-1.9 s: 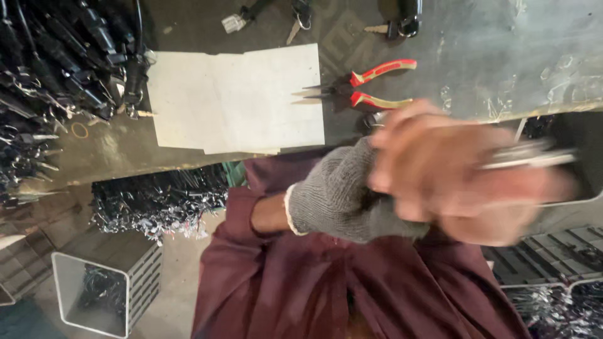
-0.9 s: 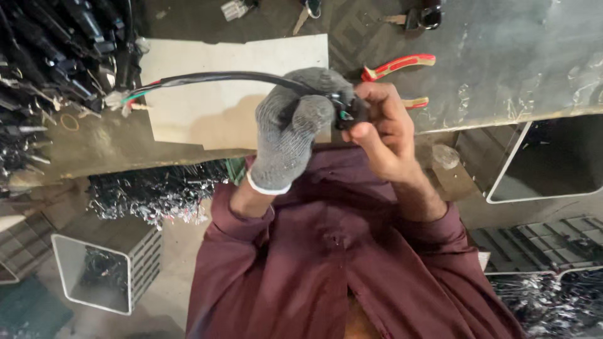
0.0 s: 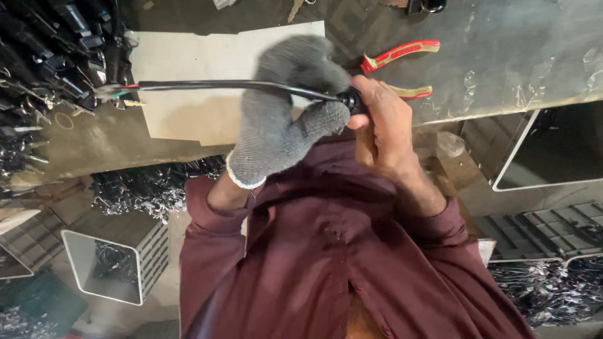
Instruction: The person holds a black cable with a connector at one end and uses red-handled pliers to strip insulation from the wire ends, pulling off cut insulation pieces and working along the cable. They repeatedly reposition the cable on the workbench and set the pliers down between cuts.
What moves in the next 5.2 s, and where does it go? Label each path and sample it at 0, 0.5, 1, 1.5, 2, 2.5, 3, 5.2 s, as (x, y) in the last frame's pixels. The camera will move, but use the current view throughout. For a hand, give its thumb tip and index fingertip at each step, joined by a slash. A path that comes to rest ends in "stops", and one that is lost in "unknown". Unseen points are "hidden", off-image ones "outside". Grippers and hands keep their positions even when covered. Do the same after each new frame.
red-handled needle-nose pliers: (375, 72) (375, 72) (375, 72) (375, 72) (454, 63) (371, 114) (364, 114) (373, 55)
black cable with key switch: (264, 86) (249, 92) (265, 173) (303, 29) (365, 72) (395, 84) (397, 71) hidden
left hand: (344, 112)/(327, 79) (350, 120)/(333, 91) (345, 154)/(352, 130) (318, 96)/(310, 44) (329, 128)/(334, 101) (336, 166)/(337, 104) (351, 147)/(326, 83) (286, 28)/outside
right hand: (351, 116)/(357, 85) (361, 108)/(352, 111) (346, 150)/(318, 136) (322, 137)/(352, 65) (383, 115)/(392, 70) (337, 109)/(375, 97) (355, 114)/(361, 98) outside

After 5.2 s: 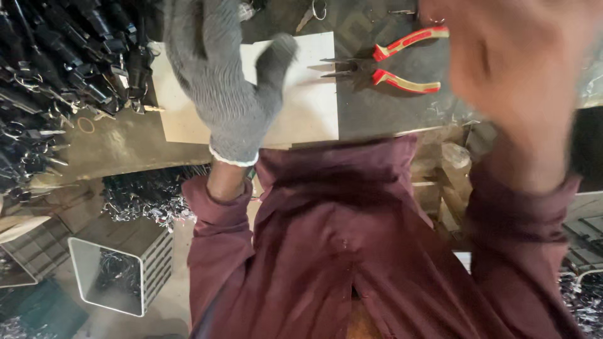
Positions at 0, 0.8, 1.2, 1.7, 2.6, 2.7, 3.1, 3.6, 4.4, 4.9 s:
red-handled needle-nose pliers: (381, 66) (381, 66) (381, 66) (381, 66) (381, 66) (381, 66) (381, 66) (381, 66) (381, 66) (412, 101)
black cable with key switch: hidden (283, 164) (275, 105) (453, 175) (260, 113) (258, 123) (264, 73) (248, 83) (282, 45) (392, 88)
left hand: (296, 37)/outside (323, 115)/(335, 104) (296, 127)/(299, 96) (416, 201)/(415, 182) (331, 127)/(319, 93) (348, 132)/(331, 98) (348, 126)/(343, 98) (351, 139)/(352, 104) (293, 98)/(303, 72) (331, 156)/(341, 124)
right hand: (460, 9)/outside (335, 197)/(317, 176) (333, 133)/(351, 113) outside/(580, 137) (364, 128)/(359, 94) (358, 121)/(359, 88) (362, 118)/(354, 89) (353, 116)/(337, 106) (315, 143)/(348, 65) (365, 113)/(377, 94)

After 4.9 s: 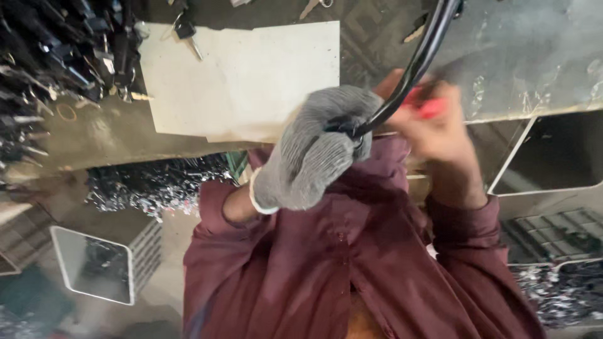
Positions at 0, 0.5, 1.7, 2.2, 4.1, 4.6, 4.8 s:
red-handled needle-nose pliers: (424, 99) (390, 115) (386, 138) (374, 130) (354, 53) stops
black cable with key switch: (405, 85) (385, 82) (423, 114) (425, 120) outside outside hidden
left hand: (341, 150)/(352, 118) (350, 170)/(342, 101) (352, 190)/(362, 124) (336, 175)/(346, 100) outside outside outside
right hand: (372, 107)/(385, 89) (365, 114)/(379, 86) (358, 126)/(368, 110) (344, 129)/(362, 111) outside unknown

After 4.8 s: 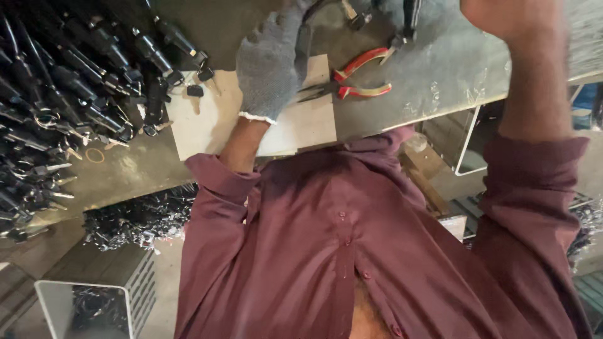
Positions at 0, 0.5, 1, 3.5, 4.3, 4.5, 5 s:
bunch of black key-switch cables: (391, 30) (359, 28) (349, 10) hidden hidden hidden hidden
black cable with key switch and clip: hidden hidden hidden hidden (395, 47) (397, 96) (372, 131)
left hand: (304, 28)/(294, 9) (313, 34)/(313, 24) (356, 91)/(350, 61) (290, 42)/outside (378, 100)/(382, 88) (370, 118)/(377, 99) (300, 130)/(321, 111)

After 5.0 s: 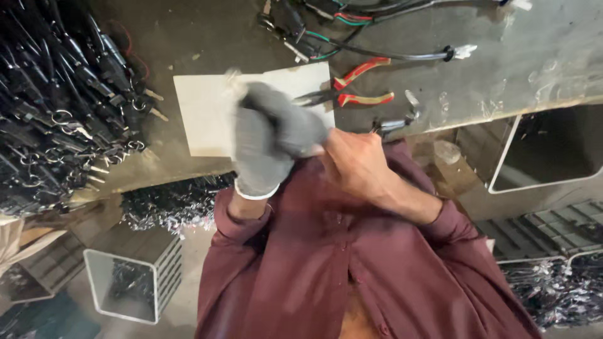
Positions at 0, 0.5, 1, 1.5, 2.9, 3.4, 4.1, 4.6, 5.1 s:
red-handled needle-nose pliers: (344, 91) (344, 91) (344, 91) (344, 91) (352, 99) (399, 98) (390, 102) (383, 104) (384, 96)
black cable with key switch and clip: (363, 135) (395, 166) (329, 110) (290, 128) (237, 118) (260, 149) (280, 155) (280, 151) (290, 161)
left hand: (276, 128)/(300, 112) (390, 192)/(399, 178) (359, 109)/(351, 101) (334, 142)/(325, 121) (311, 109)/(320, 73) (354, 132)/(332, 82) (349, 124)/(334, 79) (344, 115)/(325, 73) (342, 115)/(329, 78)
right hand: (320, 149)/(337, 148) (560, 197)/(449, 221) (516, 65)/(497, 62) (348, 128)/(360, 107) (354, 113)/(363, 79) (399, 98)/(409, 90) (389, 98)/(412, 99) (381, 90)/(415, 99) (387, 84)/(421, 92)

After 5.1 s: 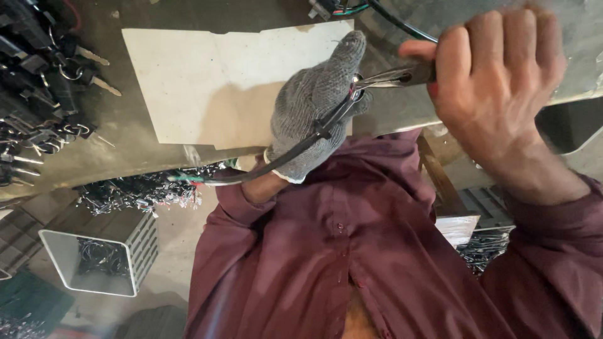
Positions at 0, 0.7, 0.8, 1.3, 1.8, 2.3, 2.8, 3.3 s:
red-handled needle-nose pliers: (426, 73) (419, 110) (415, 117) (415, 107) (462, 77) (528, 36) stops
black cable with key switch and clip: (292, 153) (317, 166) (320, 167) (308, 166) (250, 74) (274, 82) (262, 117) (264, 105)
left hand: (360, 93)/(350, 44) (363, 89)/(360, 56) (357, 79)/(354, 57) (357, 98)/(363, 60) (316, 92)/(316, 53) (279, 95)/(276, 62) (339, 112)/(331, 98) (357, 115)/(341, 97)
right hand: (429, 55)/(472, 69) (401, 93)/(444, 113) (407, 112)/(430, 113) (407, 109)/(430, 104) (419, 39)/outside (358, 102)/(367, 70) (345, 122)/(354, 83) (351, 115)/(360, 81)

